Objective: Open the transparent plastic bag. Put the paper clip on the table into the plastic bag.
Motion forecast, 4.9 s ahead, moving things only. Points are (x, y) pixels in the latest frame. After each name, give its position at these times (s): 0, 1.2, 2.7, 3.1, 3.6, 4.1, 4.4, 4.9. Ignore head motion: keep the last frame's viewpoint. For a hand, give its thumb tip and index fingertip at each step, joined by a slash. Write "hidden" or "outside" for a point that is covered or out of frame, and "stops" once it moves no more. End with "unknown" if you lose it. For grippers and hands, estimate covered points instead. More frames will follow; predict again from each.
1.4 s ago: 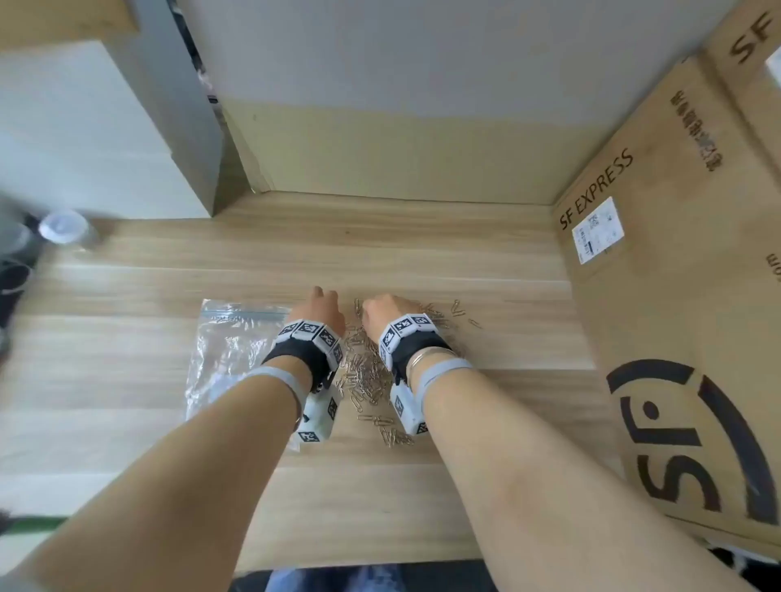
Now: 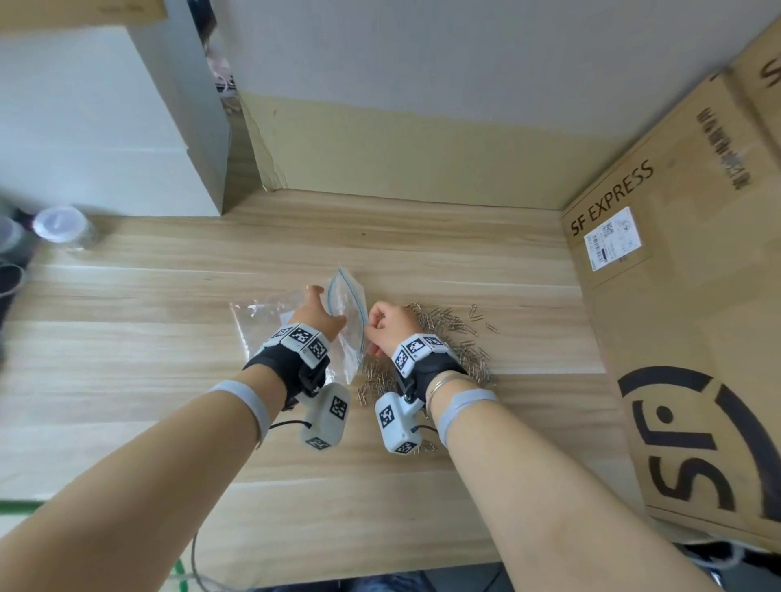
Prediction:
clear zip bag with blue seal: (320, 325) (319, 334) (304, 314) (308, 320) (317, 330) (322, 331) stops
bunch of metal paper clips: (430, 352) (430, 352) (430, 352) (430, 352) (406, 385) (404, 388) (412, 382) (420, 383)
left hand: (338, 320)/(320, 291) (335, 321)/(339, 326) (301, 303)/(305, 310) (305, 306)/(309, 316) (310, 319)/(315, 326) (312, 321)/(317, 327) (314, 320)/(319, 329) (319, 320)/(324, 327)
right hand: (371, 327)/(374, 329) (414, 352)/(408, 339) (391, 289)/(386, 296) (390, 347)/(376, 346) (376, 405)/(368, 384) (405, 418)/(377, 370) (408, 383)/(396, 374) (418, 353)/(414, 357)

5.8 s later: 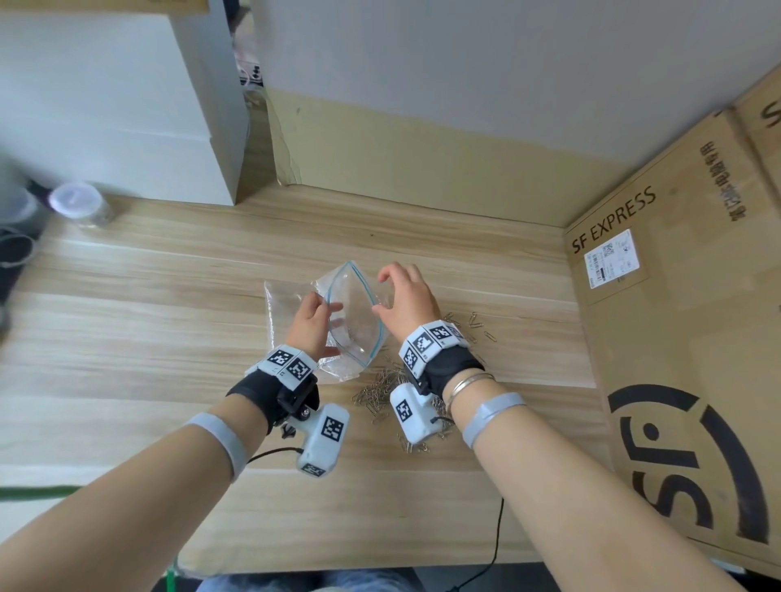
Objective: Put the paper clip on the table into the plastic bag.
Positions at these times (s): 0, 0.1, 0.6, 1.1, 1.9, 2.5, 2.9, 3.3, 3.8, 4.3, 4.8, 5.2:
clear zip bag with blue seal: (334, 322) (334, 322) (356, 326) (362, 325) (364, 326) (363, 325) (361, 325) (362, 325) (363, 324) (351, 327) stops
bunch of metal paper clips: (386, 389) (386, 389) (386, 389) (386, 389) (386, 389) (423, 382) (419, 381) (422, 380) (394, 311) (401, 384) stops
left hand: (325, 302)/(332, 309) (325, 300)/(330, 308) (332, 315)/(365, 296) (352, 339)/(344, 329) (356, 347)/(348, 333) (355, 348)/(345, 335) (352, 348)/(341, 335) (354, 346)/(343, 334) (357, 346)/(347, 334) (345, 337)/(333, 327) (330, 334)/(317, 327) (335, 331)/(323, 323)
right hand: (376, 305)/(379, 282) (381, 316)/(385, 286) (414, 311)/(391, 306) (434, 305)/(426, 313) (473, 373)/(482, 367) (431, 428)/(423, 353) (427, 389)/(422, 370) (431, 371)/(426, 369) (385, 309)/(376, 306) (386, 285)/(374, 285) (419, 322)/(405, 311) (393, 349)/(381, 341)

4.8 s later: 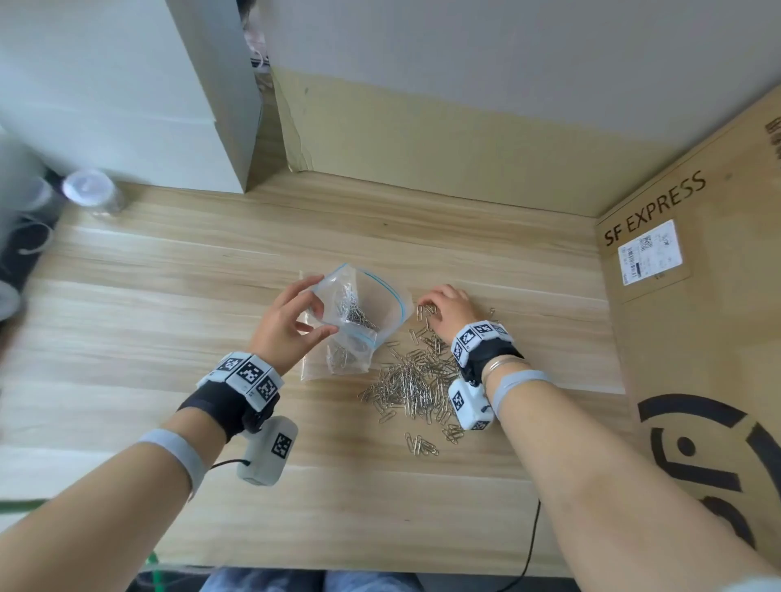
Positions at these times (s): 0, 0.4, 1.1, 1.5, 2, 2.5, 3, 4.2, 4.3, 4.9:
bunch of metal paper clips: (415, 382) (415, 382) (435, 365) (422, 391) (420, 394) (428, 386) (402, 306) (433, 391) stops
left hand: (334, 329)/(320, 323) (340, 326)/(326, 319) (340, 328)/(327, 318) (343, 330)/(331, 323) (346, 328)/(334, 321) (348, 329)/(338, 320) (356, 334)/(353, 324) (351, 327)/(340, 321) (350, 328)/(339, 322) (345, 331)/(334, 324)
right hand: (431, 318)/(417, 306) (402, 346)/(390, 337) (376, 417)/(367, 406) (418, 402)/(402, 369) (424, 400)/(411, 372) (432, 368)/(429, 365) (394, 313)/(388, 312) (506, 343)/(497, 334) (514, 350)/(508, 339) (489, 339)/(468, 303)

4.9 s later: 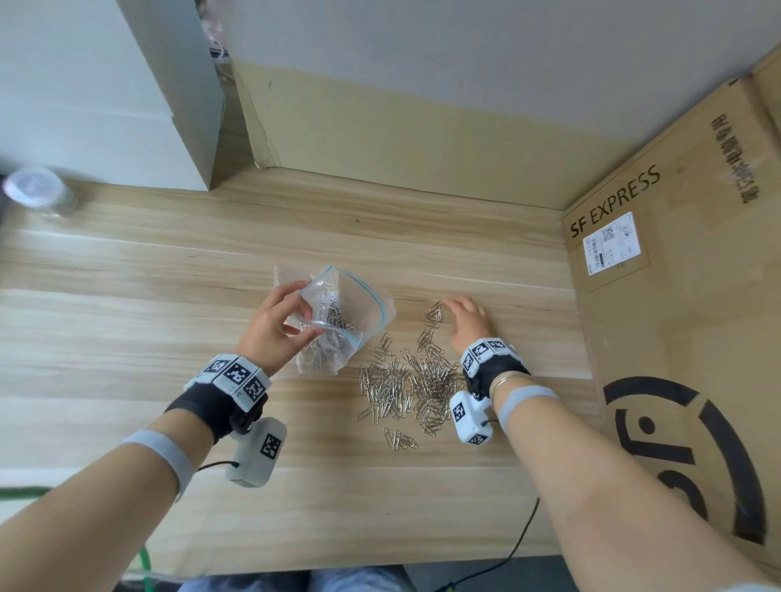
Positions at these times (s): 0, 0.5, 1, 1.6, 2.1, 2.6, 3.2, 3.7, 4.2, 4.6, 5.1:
bunch of metal paper clips: (409, 385) (408, 386) (402, 377) (409, 319) (387, 388) (387, 388) (391, 401) (397, 386) (403, 394) (413, 347) (338, 318)
left hand: (320, 330)/(307, 324) (330, 331)/(319, 326) (326, 333)/(316, 328) (335, 340)/(328, 328) (327, 334)/(319, 329) (320, 333)/(307, 327) (326, 332)/(317, 328) (326, 335)/(316, 330) (325, 334)/(311, 330) (326, 334)/(312, 330) (326, 335)/(318, 329)
right hand: (463, 332)/(442, 297) (439, 429)/(413, 359) (423, 378)/(414, 364) (396, 327)/(391, 316) (365, 298)/(357, 292) (386, 358)/(366, 355) (385, 411)/(377, 401) (413, 413)/(382, 383) (410, 388)/(404, 383) (404, 352)/(402, 351) (345, 323)/(332, 314)

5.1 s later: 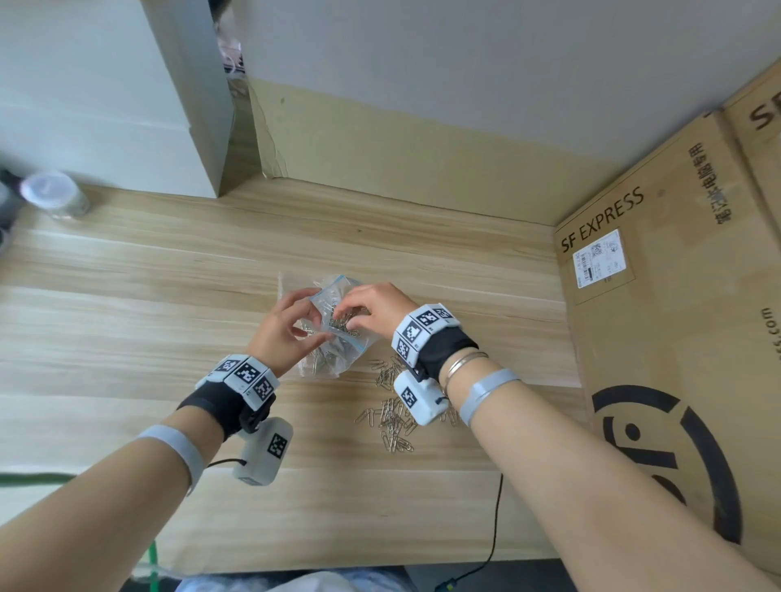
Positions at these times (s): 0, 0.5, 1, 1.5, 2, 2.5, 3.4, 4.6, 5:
bunch of metal paper clips: (345, 320) (416, 391) (416, 391) (416, 391) (416, 391) (416, 391) (416, 391) (425, 398) (419, 369)
left hand: (330, 338)/(323, 332) (307, 328)/(298, 327) (308, 322)/(301, 323) (314, 322)/(307, 323) (329, 324)/(322, 326) stops
right hand: (348, 327)/(335, 319) (415, 334)/(398, 323) (399, 350)/(369, 352) (466, 340)/(445, 322) (447, 366)/(432, 369) (437, 395)/(424, 407) (363, 422)/(349, 431) (411, 389)/(405, 377) (415, 365)/(408, 356)

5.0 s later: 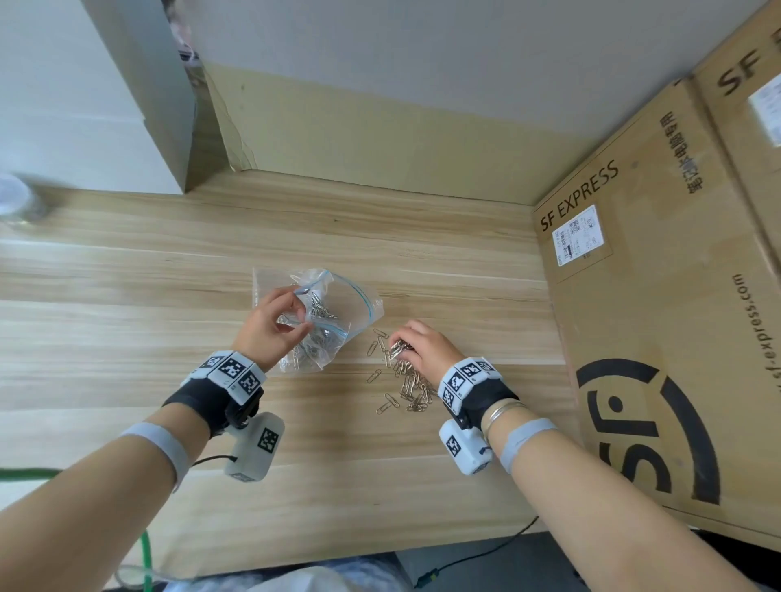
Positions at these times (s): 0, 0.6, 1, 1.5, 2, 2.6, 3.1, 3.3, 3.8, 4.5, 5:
bunch of metal paper clips: (400, 356) (404, 369) (406, 375) (406, 375) (407, 383) (403, 383) (400, 333) (385, 386) (385, 386) (385, 386) hidden
left hand: (310, 323)/(303, 324) (307, 328)/(297, 327) (297, 319)/(285, 321) (300, 319)/(289, 321) (305, 320)/(295, 321) (311, 321)/(303, 323) (314, 321)/(304, 323) (316, 325)/(308, 326) (308, 320)/(299, 321) (308, 318)/(302, 315) (303, 316)/(296, 315)
right hand: (398, 353)/(391, 344) (318, 317)/(304, 300) (390, 313)/(379, 311) (431, 347)/(406, 330) (426, 419)/(396, 362) (407, 379)/(400, 375) (391, 327)/(387, 326) (347, 302)/(344, 301) (339, 315)/(333, 315) (319, 350)/(308, 339) (317, 339)/(322, 343)

